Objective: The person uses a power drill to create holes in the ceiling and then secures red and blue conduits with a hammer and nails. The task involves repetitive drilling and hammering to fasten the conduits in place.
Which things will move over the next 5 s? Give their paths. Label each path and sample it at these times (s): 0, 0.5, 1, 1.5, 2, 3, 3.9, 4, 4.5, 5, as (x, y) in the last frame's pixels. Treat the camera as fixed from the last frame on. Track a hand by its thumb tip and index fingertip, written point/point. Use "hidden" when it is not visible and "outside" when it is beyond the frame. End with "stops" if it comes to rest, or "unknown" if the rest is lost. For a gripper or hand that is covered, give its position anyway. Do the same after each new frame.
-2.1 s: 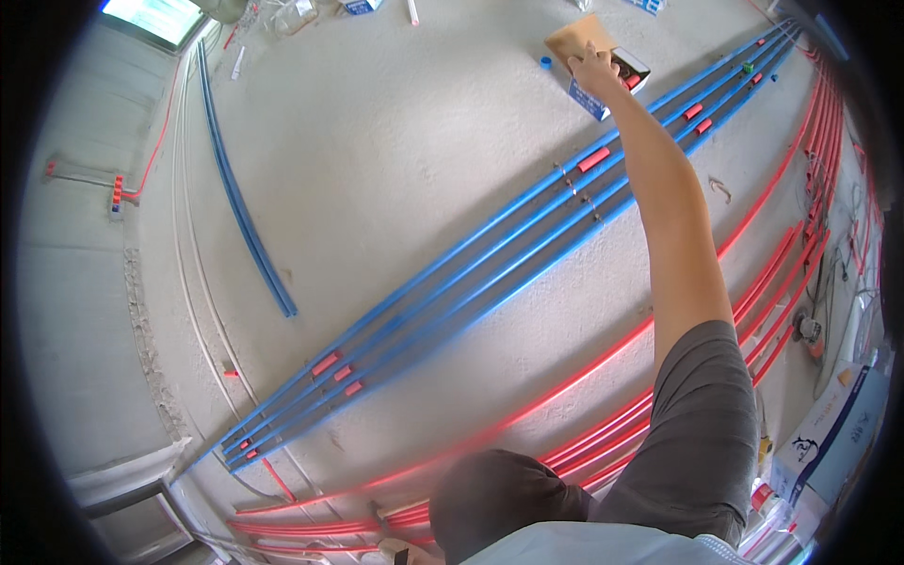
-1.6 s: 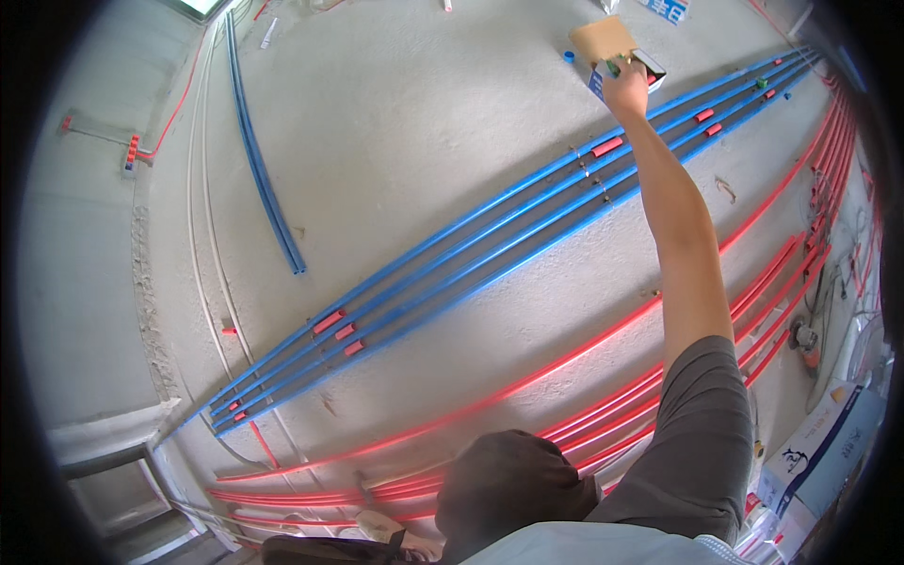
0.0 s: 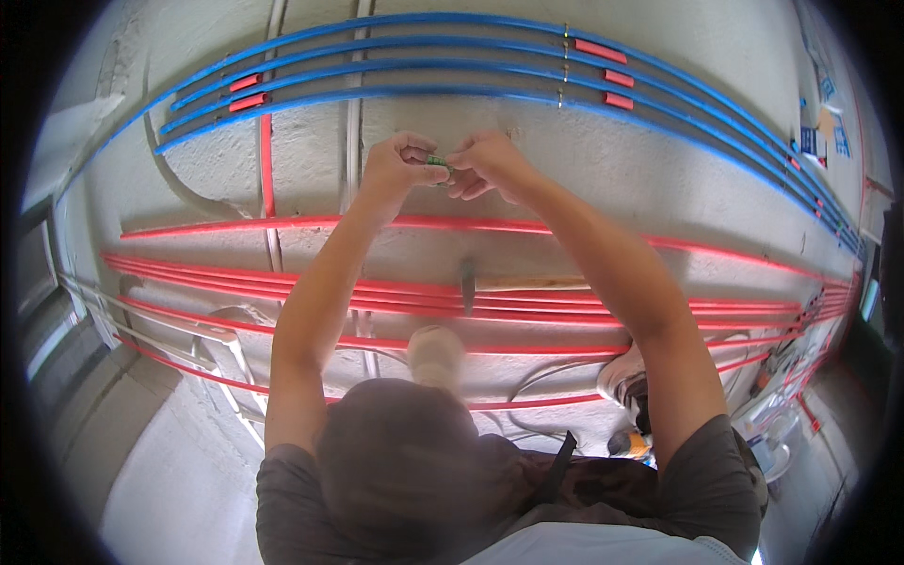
wooden-handled hammer: (520, 284) (520, 284) (520, 284) (520, 284) (517, 279) (324, 215) (331, 207) (334, 183) (557, 134) (408, 240)
block of green wall plugs: (438, 164) (466, 124) stops
long red conduit: (480, 225) (480, 225) (480, 225) (480, 225) (449, 235) (397, 237) (387, 236) (403, 235) (461, 221) (461, 221)
single green wall plug: hidden (454, 167) (368, 172) (294, 183) (292, 218) (300, 215) hidden hidden hidden hidden
single green wall plug: hidden (447, 169) (447, 169) (447, 169) (447, 169) (447, 169) (447, 169) (447, 169) (447, 169) (304, 245)
left hand: (442, 172)/(435, 148) (453, 116)/(438, 99) (474, 158)/(473, 148) (308, 178)/(304, 172) (298, 214)/(293, 205) (310, 207)/(284, 195) (297, 220)/(272, 207) (301, 216)/(281, 199) (431, 176)/(439, 164) (319, 240)/(304, 231)
right hand: (447, 151)/(453, 158) (544, 318)/(543, 304) (557, 310)/(546, 287) (548, 314)/(534, 294) (531, 284)/(523, 261) (386, 238)/(378, 210) (390, 218)/(398, 203) (400, 204)/(411, 188) (553, 191)/(559, 187) (466, 271)/(470, 257)

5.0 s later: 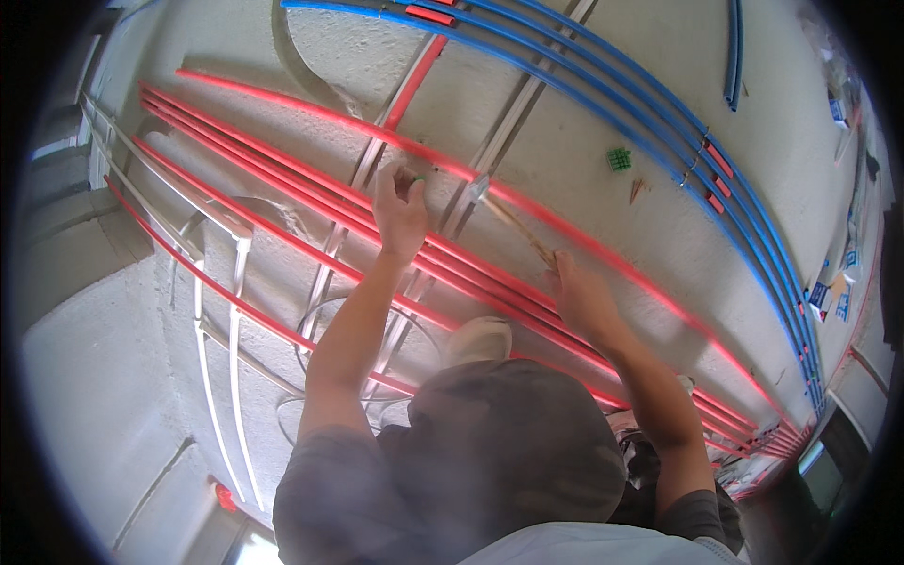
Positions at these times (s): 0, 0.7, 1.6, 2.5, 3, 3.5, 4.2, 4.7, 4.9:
wooden-handled hammer: (517, 227) (506, 214) (506, 202) (503, 200) (474, 196) (502, 280) (511, 280) stops
short red conduit piece: (414, 82) (414, 82) (414, 82) (414, 82) (414, 82) (414, 82) (515, 149) (719, 390) (681, 446)
single green wall plug: (411, 177) (431, 170) hidden hidden hidden hidden hidden hidden hidden
left hand: (418, 182)/(408, 165) (438, 173)/(425, 152) (401, 150)/(395, 131) (402, 149)/(398, 130) (399, 146)/(391, 126) (370, 126)/(354, 120) (471, 182)/(471, 166) (403, 136)/(406, 117) (401, 132)/(408, 116)
right hand: (550, 280)/(556, 270) (532, 270)/(538, 250) (519, 258)/(526, 232) (521, 248)/(531, 235) (516, 241)/(527, 233) (541, 309)/(549, 293) (533, 256)/(544, 222) (708, 408)/(713, 401) (671, 456)/(679, 454)

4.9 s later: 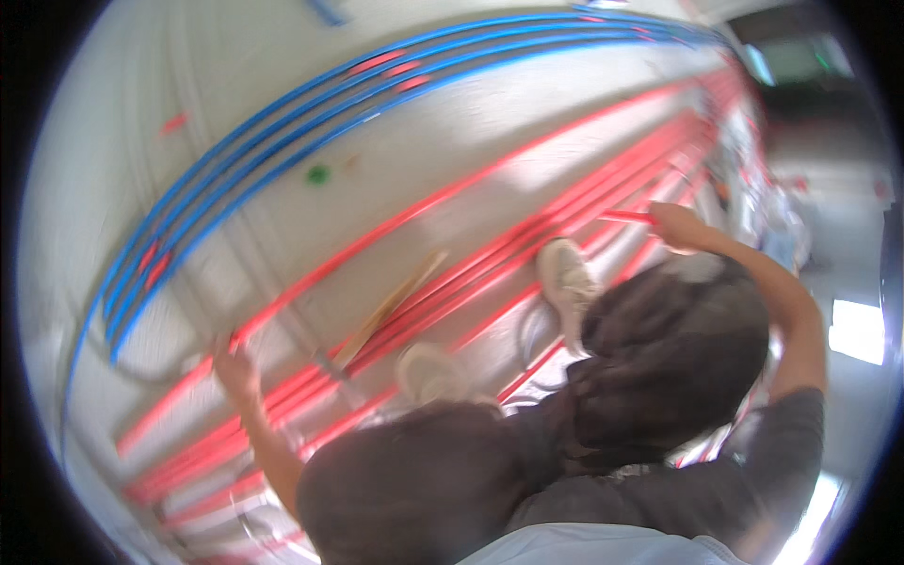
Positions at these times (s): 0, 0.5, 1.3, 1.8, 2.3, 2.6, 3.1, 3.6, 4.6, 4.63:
wooden-handled hammer: (384, 314) (384, 314) (384, 314) (384, 314) (384, 314) (392, 330) (465, 188) (479, 200) stops
short red conduit piece: (636, 218) (673, 242) (531, 114) (397, 30) (428, 29) stops
nail with tie wire: hidden hidden hidden (370, 235) (369, 235) (372, 199) (381, 188) (410, 223) (415, 217) (416, 217)
left hand: (236, 346)/(226, 334) (321, 220)/(323, 193) (353, 189)/(342, 183) (368, 229)/(364, 229) (382, 231)/(358, 218) (383, 202)/(345, 176) (393, 206)/(350, 180) (418, 238)/(386, 208) (423, 230)/(389, 195) (424, 229)/(388, 195)
right hand: (645, 230)/(648, 219) (662, 247)/(663, 252) (548, 132)/(543, 118) (419, 30)/(410, 22) (443, 189)/(419, 177) (416, 321)/(399, 316) (506, 214)/(495, 209) (516, 218)/(513, 213) (516, 216)/(506, 205) (516, 215)/(505, 202)

